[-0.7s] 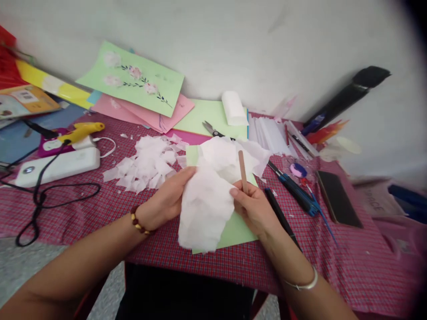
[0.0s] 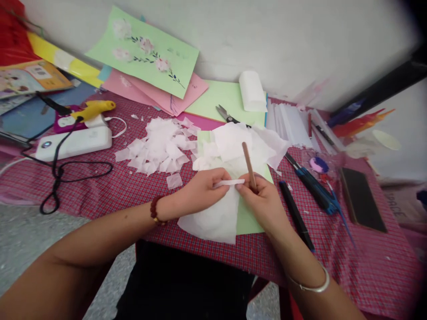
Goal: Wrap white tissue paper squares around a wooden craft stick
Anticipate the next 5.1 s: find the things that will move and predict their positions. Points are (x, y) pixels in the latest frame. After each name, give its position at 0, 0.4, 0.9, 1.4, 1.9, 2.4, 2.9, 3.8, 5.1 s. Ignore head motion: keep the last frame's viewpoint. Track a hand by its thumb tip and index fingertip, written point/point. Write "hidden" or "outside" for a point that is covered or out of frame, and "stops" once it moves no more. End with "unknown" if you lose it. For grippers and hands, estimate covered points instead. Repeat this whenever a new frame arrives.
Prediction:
long flat wooden craft stick: (250, 170) (245, 173) (280, 170) (293, 181) (292, 181) (292, 183) (299, 183) (290, 182) (249, 175)
left hand: (227, 189)/(231, 189) (227, 187)/(225, 188) (231, 187)/(236, 188) (229, 185)/(234, 187) (228, 185)/(234, 187) (229, 185)/(235, 186) (230, 186)/(231, 188) (232, 191)/(234, 184) (232, 187)/(236, 179)
right hand: (236, 185)/(240, 191) (232, 187)/(236, 191) (271, 170)/(252, 179) (263, 178)/(249, 181) (261, 179)/(247, 182) (259, 180)/(245, 181) (265, 180)/(250, 181) (256, 181)/(244, 183) (235, 189)/(238, 192)

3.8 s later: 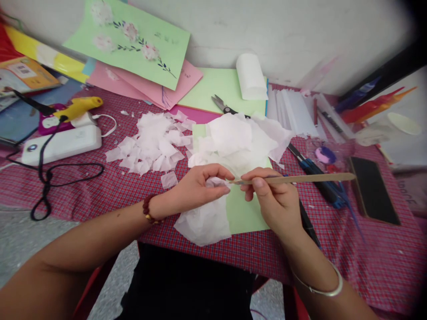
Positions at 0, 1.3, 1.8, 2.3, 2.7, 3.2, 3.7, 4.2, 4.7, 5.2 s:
long flat wooden craft stick: (294, 179) (248, 171) (255, 169) (279, 173) (276, 195) (293, 198) (283, 211) (236, 167) (184, 184) (223, 185)
white tissue sheet: (206, 219) (207, 218) (219, 224) (227, 245) (211, 245) (246, 258) (244, 264) (213, 228) (187, 234) (186, 222)
left hand: (229, 189)/(232, 181) (229, 185)/(234, 176) (232, 199)/(228, 198) (234, 206)/(212, 230) (237, 213)/(218, 224) (248, 234)/(246, 231) (239, 231)/(239, 235) (199, 201)/(208, 217) (177, 210)/(189, 226) (174, 205)/(181, 219)
right hand: (255, 179)/(242, 181) (233, 187)/(237, 190) (235, 185)/(237, 191) (239, 206)/(242, 208) (235, 227)/(243, 222) (255, 219)/(254, 212) (249, 227)/(244, 214) (208, 193)/(217, 194) (166, 205)/(182, 204) (190, 204)/(210, 203)

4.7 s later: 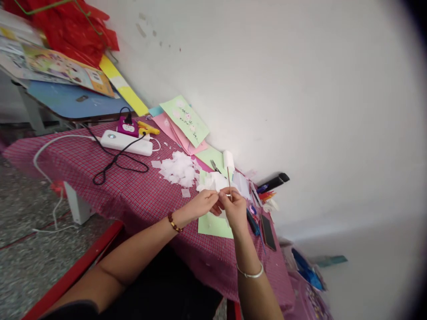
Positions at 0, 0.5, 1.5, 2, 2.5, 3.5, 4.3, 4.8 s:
long flat wooden craft stick: (230, 187) (240, 190) (251, 217) (257, 220) (269, 194) (263, 200) (264, 202) (270, 208)
white tissue sheet: (222, 206) (220, 203) (223, 214) (226, 210) (240, 203) (236, 198) (244, 213) (238, 214)
thin white tissue layer: hidden hidden (192, 198) (187, 184) (207, 164) (202, 164) stops
left hand: (222, 196)/(221, 205) (217, 196)/(216, 203) (188, 180)/(190, 180) (178, 172)/(178, 174) (214, 149)/(213, 151) (228, 190)/(231, 182) (247, 202)/(238, 207) (230, 212)/(231, 197)
right hand: (221, 192)/(221, 196) (230, 193)/(230, 198) (243, 215)/(242, 221) (247, 216)/(249, 223) (259, 193)/(263, 201) (257, 200)/(253, 202) (256, 205)/(249, 200) (253, 207)/(253, 207)

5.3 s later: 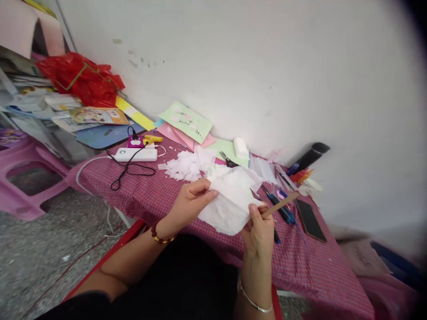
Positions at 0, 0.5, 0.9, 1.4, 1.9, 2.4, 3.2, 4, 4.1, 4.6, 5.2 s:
long flat wooden craft stick: (278, 206) (330, 234) (271, 213) (267, 212) (268, 212) (262, 214) (245, 208) (236, 202) stops
white tissue sheet: (230, 202) (235, 217) (241, 210) (228, 227) (231, 247) (238, 255) (218, 244) (207, 240) stops
left hand: (217, 194)/(218, 197) (224, 203)/(239, 200) (232, 211)/(246, 206) (229, 212)/(235, 207) (235, 217)/(232, 221) (243, 222)/(236, 225) (225, 216)/(222, 220) (214, 217)/(215, 218) (216, 217)/(216, 218) (216, 215)/(217, 218) (218, 215)/(214, 220)
right hand: (250, 205)/(255, 206) (301, 223)/(291, 229) (245, 216)/(245, 218) (240, 216)/(242, 218) (243, 216)/(243, 221) (237, 221)/(239, 222) (226, 216)/(226, 217) (219, 213)/(221, 215) stops

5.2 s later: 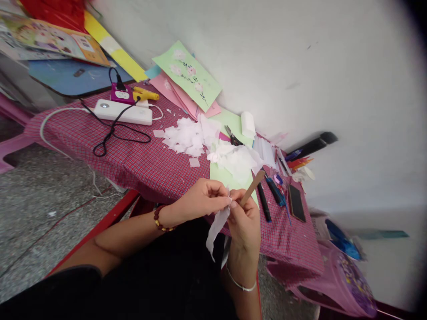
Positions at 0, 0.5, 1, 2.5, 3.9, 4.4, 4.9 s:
long flat wooden craft stick: (250, 190) (249, 191) (251, 191) (234, 194) (243, 193) (245, 190) (231, 196)
white tissue sheet: (216, 227) (213, 224) (215, 225) (224, 234) (214, 229) (218, 227) (224, 231)
left hand: (230, 201)/(225, 206) (224, 202)/(225, 205) (224, 204)/(226, 206) (226, 206)/(220, 206) (224, 203)/(222, 209) (226, 202)/(230, 194) (225, 198)/(224, 199)
right hand: (229, 199)/(231, 201) (228, 200)/(229, 203) (229, 201)/(230, 205) (223, 203)/(225, 209) (229, 199)/(229, 208) (230, 198)/(229, 203) (224, 210)/(225, 210)

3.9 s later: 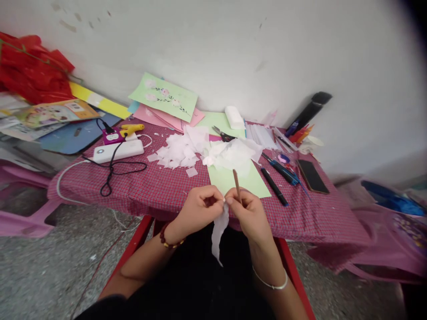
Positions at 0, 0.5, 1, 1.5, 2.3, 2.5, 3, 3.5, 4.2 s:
long flat wooden craft stick: (238, 188) (239, 183) (227, 193) (256, 194) (269, 220) (280, 220) (356, 261) (388, 303) (392, 300)
white tissue sheet: (219, 231) (223, 228) (230, 230) (229, 199) (258, 255) (253, 264) (241, 275) (235, 285) (241, 284)
left hand: (222, 203)/(221, 209) (224, 201)/(226, 192) (222, 197)/(221, 199) (210, 172)/(205, 172) (259, 242)/(259, 236) (257, 237)/(249, 239) (255, 232)/(256, 234) (265, 259)/(267, 255) (268, 255)/(259, 249)
right hand: (225, 198)/(229, 206) (227, 196)/(228, 201) (223, 210)/(227, 209) (258, 209)/(244, 203) (256, 234)/(256, 242) (262, 236)/(265, 241) (357, 248)/(309, 254) (333, 273)/(310, 263) (338, 271)/(310, 262)

